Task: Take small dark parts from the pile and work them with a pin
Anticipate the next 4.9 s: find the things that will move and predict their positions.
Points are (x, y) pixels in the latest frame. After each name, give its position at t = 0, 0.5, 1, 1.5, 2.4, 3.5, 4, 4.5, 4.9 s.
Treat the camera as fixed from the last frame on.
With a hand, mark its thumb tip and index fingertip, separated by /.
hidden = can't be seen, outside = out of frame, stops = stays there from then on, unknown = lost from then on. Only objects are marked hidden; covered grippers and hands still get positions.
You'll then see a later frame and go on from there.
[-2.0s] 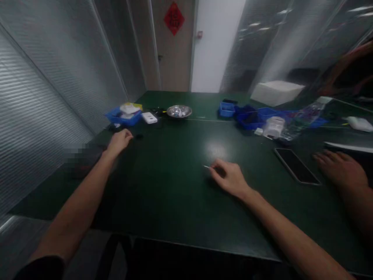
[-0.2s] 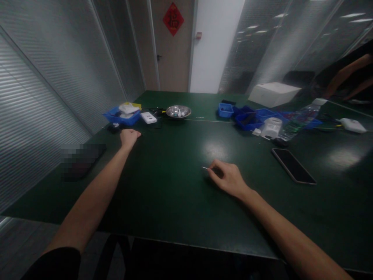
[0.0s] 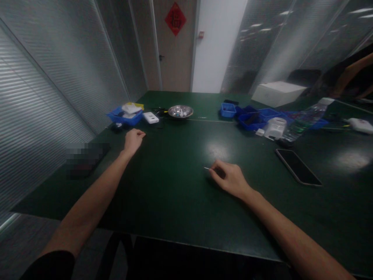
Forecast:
small dark round part: (144, 136) (205, 170) (204, 168) (203, 168) (201, 166) (146, 138) stops
left hand: (145, 135)/(145, 134) (203, 171)/(208, 172) (202, 170)/(205, 166) (201, 171)/(207, 165) (202, 173)/(207, 167) (139, 138)/(136, 138) (144, 136)/(143, 135) stops

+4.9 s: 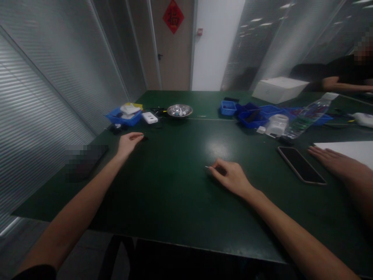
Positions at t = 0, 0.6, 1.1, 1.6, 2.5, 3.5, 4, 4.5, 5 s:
small dark round part: (145, 138) (145, 138) (145, 138) (203, 170) (197, 170) (198, 171) (176, 159) (137, 137) (137, 138)
thin metal pin: (208, 167) (208, 167) (208, 168) (207, 168) (200, 173) (201, 171) (208, 166) stops
left hand: (143, 137)/(143, 134) (145, 138)/(144, 136) (144, 138)/(145, 138) (199, 172)/(203, 172) (201, 175)/(203, 171) (201, 175)/(203, 173) (172, 159)/(178, 158) (137, 140)/(135, 136) (132, 139)/(130, 140)
right hand: (211, 169)/(213, 171) (211, 170)/(213, 172) (211, 170)/(214, 172) (211, 171)/(214, 173) (204, 175)/(206, 177) (205, 173)/(206, 176) (212, 168)/(214, 171) stops

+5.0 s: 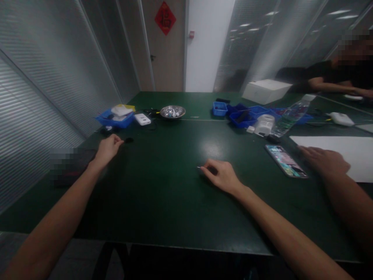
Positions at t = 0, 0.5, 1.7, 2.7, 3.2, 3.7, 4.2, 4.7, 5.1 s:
small dark round part: (129, 140) (129, 140) (130, 140) (190, 171) (192, 172) (151, 142) (132, 138) stops
left hand: (124, 142)/(121, 143) (131, 139)/(131, 137) (131, 141)/(133, 140) (194, 175)/(195, 172) (192, 176)/(196, 173) (151, 145)/(153, 142) (129, 141)/(130, 137) (126, 135)/(129, 133) (124, 133)/(125, 130)

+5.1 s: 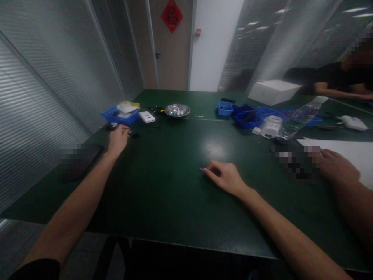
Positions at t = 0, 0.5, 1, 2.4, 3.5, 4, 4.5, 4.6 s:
small dark round part: (136, 136) (136, 136) (136, 136) (182, 155) (196, 169) stops
left hand: (129, 130)/(130, 127) (133, 132)/(134, 129) (136, 136)/(135, 133) (181, 157)/(186, 156) (197, 171)/(198, 169) stops

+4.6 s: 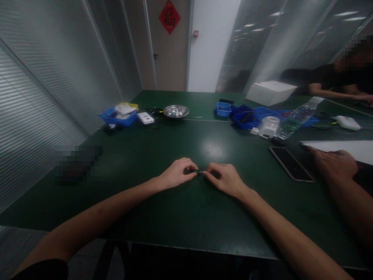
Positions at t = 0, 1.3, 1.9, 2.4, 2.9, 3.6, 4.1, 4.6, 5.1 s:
small dark round part: (196, 172) (194, 171) (194, 171) (194, 171) (193, 171) (131, 137) stops
left hand: (197, 175)/(199, 172) (197, 175)/(199, 172) (196, 175)/(199, 172) (196, 176)/(199, 172) (194, 177)/(199, 174) (130, 139)/(130, 135) (126, 138)/(124, 140) (122, 134)/(123, 132) (127, 132)/(127, 130)

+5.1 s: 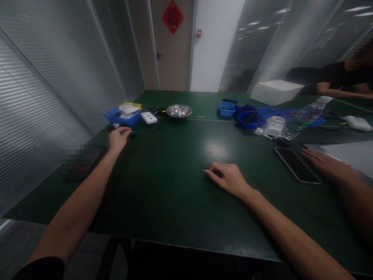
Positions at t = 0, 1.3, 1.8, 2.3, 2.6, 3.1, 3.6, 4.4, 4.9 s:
small dark round part: (132, 136) (132, 136) (158, 148) (199, 169) stops
left hand: (131, 131)/(130, 130) (131, 135)/(131, 133) (144, 138)/(145, 137) (196, 172)/(198, 171) (196, 172)/(200, 166) (195, 171)/(203, 166) (196, 169)/(202, 167) (195, 170)/(202, 168) (197, 171)/(200, 169)

